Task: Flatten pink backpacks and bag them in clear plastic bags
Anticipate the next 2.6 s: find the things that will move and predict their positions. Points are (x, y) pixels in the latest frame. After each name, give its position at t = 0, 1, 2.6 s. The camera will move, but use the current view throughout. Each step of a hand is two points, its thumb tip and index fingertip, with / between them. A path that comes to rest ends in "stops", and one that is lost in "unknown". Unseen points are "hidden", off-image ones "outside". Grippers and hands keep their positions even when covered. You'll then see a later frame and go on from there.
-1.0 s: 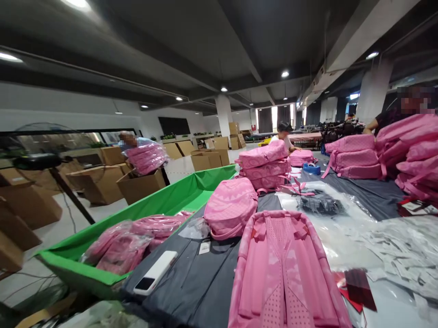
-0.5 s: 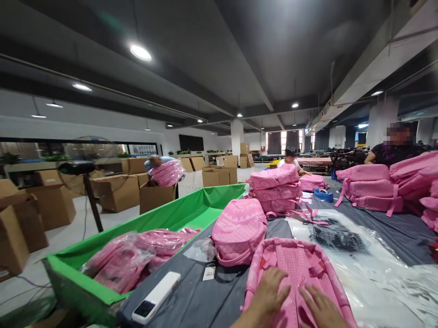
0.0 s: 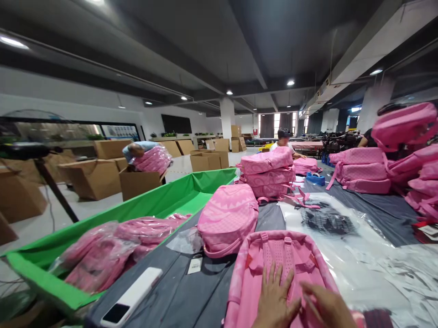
pink backpack: (282, 284) (281, 275) (281, 275)
clear plastic bag: (332, 237) hidden (302, 305)
left hand: (298, 297)/(292, 269) (297, 297)/(292, 268) (267, 312)/(281, 300)

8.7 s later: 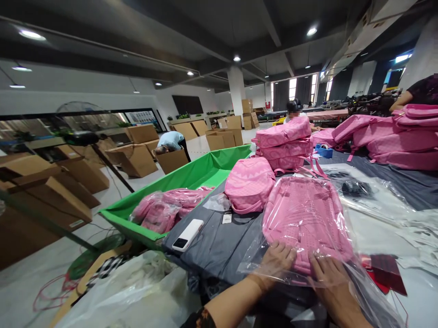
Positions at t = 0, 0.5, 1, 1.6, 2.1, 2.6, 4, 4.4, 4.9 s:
clear plastic bag: (305, 231) (305, 233) (309, 233) (312, 247) stops
left hand: (294, 257)/(295, 253) (314, 275)/(312, 253) (318, 273)/(309, 263) (325, 327)/(331, 322) outside outside unknown
right hand: (313, 270)/(307, 255) (316, 267)/(312, 263) (321, 264)/(319, 256) (359, 315)/(357, 318) (380, 321)/(376, 323) (380, 315)/(373, 310) outside/(355, 327) outside outside

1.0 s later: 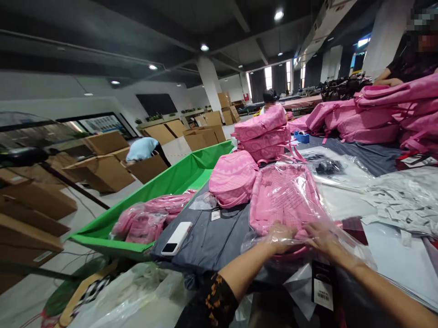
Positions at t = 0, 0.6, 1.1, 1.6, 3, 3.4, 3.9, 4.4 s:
clear plastic bag: (289, 211) (292, 222) stops
black and red hang tags with barcode: (323, 288) (344, 297) (354, 304) (362, 310) (328, 309) (322, 303) (324, 310) (333, 306)
left hand: (299, 243)/(292, 237) (307, 284)/(312, 279) outside outside/(350, 312) unknown
right hand: (300, 235)/(300, 229) (331, 267)/(331, 270) (345, 267)/(344, 270) (345, 263)/(342, 261) (334, 294)/(331, 278) (350, 292)/(347, 293) (342, 302)/(338, 306) (347, 307)/(344, 295)

